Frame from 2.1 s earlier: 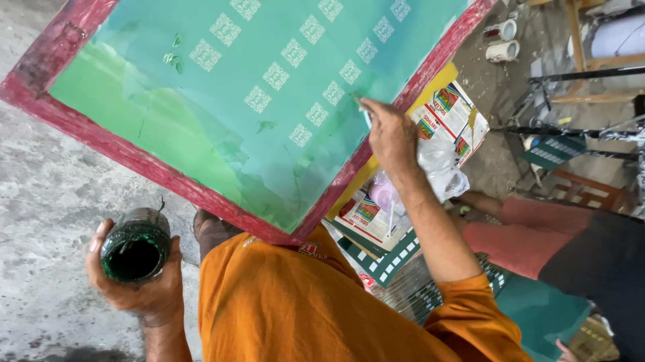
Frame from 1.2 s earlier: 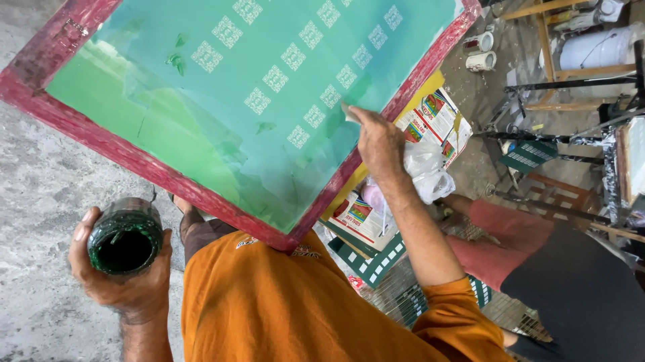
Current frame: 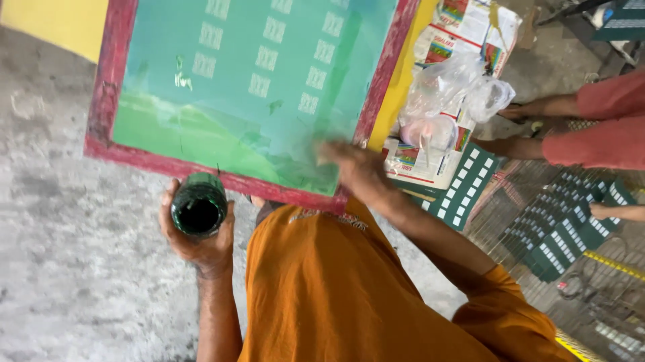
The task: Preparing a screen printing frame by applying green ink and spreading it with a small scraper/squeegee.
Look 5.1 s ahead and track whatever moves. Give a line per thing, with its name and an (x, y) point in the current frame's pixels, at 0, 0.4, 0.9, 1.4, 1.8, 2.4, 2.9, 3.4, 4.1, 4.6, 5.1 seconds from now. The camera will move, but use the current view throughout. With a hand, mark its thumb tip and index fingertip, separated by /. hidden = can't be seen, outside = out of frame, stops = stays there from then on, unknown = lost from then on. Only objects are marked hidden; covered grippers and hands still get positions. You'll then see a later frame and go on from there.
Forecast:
dark green ink jar: (199, 205) (235, 187) (262, 180) (315, 122) (363, 66) (374, 2) outside outside outside outside outside
red and white scraper card: (322, 153) (392, 64) outside (386, 47) stops
ink-stained wooden stick: hidden hidden hidden hidden (395, 46) outside outside outside outside outside outside
left hand: (233, 201)/(163, 201) (259, 189)/(206, 173) (284, 177)/(231, 167) (327, 141)/(291, 101) (354, 92)/(346, 33) (377, 33)/outside outside outside outside outside outside
right hand: (345, 151)/(327, 140) (398, 66)/(398, 55) outside (387, 54)/(402, 18) (409, 57)/(410, 31) outside outside outside outside outside outside

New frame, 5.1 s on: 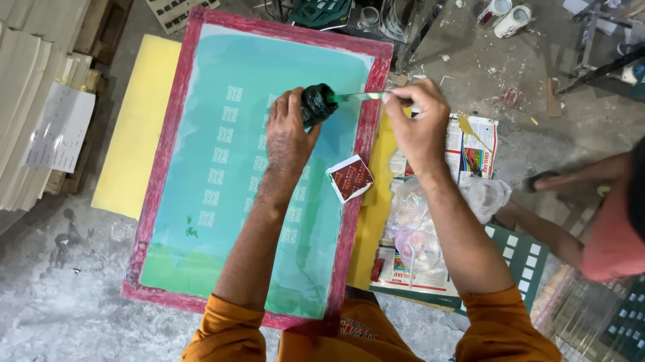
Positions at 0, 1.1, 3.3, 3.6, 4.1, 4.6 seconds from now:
dark green ink jar: (315, 104) (334, 131) outside outside outside outside
red and white scraper card: (350, 178) (350, 178) (348, 87) (352, 92) (350, 106) (345, 129)
ink-stained wooden stick: (361, 97) (342, 115) hidden hidden hidden hidden
left hand: (321, 123)/(301, 86) (349, 153)/(318, 116) (198, 344)/outside (201, 344)/outside (199, 342)/(135, 360) (198, 349)/outside
right hand: (382, 99)/(387, 98) (344, 134)/(353, 99) (358, 86)/(347, 81) (363, 90)/(353, 84) (361, 105)/(350, 98) (356, 125)/(345, 123)

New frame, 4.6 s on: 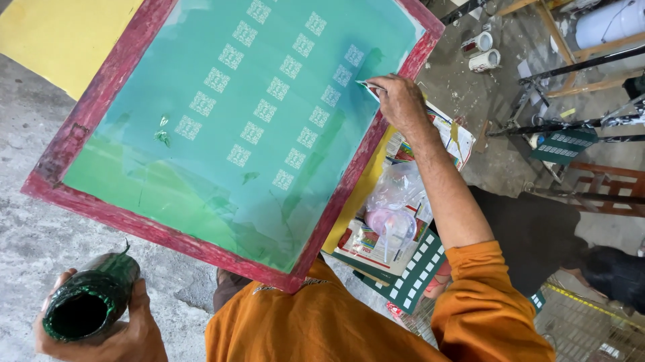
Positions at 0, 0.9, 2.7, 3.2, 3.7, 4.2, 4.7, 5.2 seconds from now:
dark green ink jar: (91, 298) (90, 298) (136, 297) (166, 309) (207, 316) (282, 275) (367, 174) (413, 136)
red and white scraper card: (370, 88) (368, 94) (348, 172) (341, 194) (318, 226) (316, 238) (319, 243) (319, 243)
left hand: (145, 279)/(55, 295) (146, 279)/(54, 300) (183, 278)/(99, 306) (213, 289)/(129, 319) (228, 316)/(181, 303) (278, 288)/(268, 263) (353, 198)/(362, 158) (397, 153)/(407, 118)
right hand: (380, 89)/(369, 82) (378, 98)/(369, 85) (367, 165)/(350, 153) (358, 199)/(342, 185) (315, 243)/(318, 228) (311, 293)/(312, 280) (394, 192)/(395, 188) (447, 150)/(444, 145)

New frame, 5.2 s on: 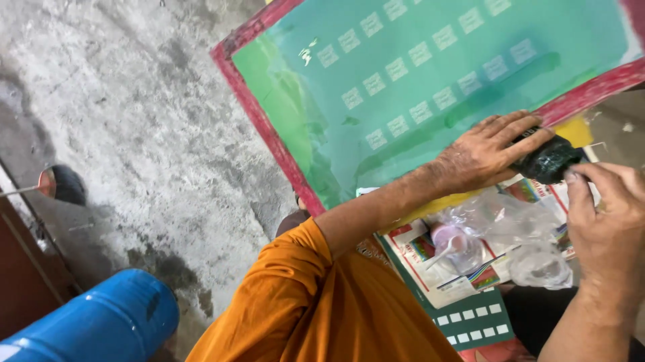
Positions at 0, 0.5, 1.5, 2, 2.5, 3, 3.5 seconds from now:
dark green ink jar: (545, 156) (575, 112) outside (644, 14) (464, 84) (304, 146) (265, 174)
red and white scraper card: (382, 209) (382, 209) (382, 209) (382, 209) (382, 209) (377, 203) (609, 103)
ink-stained wooden stick: hidden (618, 133) (635, 77) outside (495, 105) (315, 147) hidden
left hand: (514, 168)/(551, 129) (544, 139)/(587, 87) (627, 23)/outside (610, 42)/outside unknown
right hand: (581, 188)/(580, 182) (644, 147)/outside (633, 117)/(641, 109) outside (450, 201)/(468, 187) (393, 223)/(387, 196) (599, 118)/(614, 118)

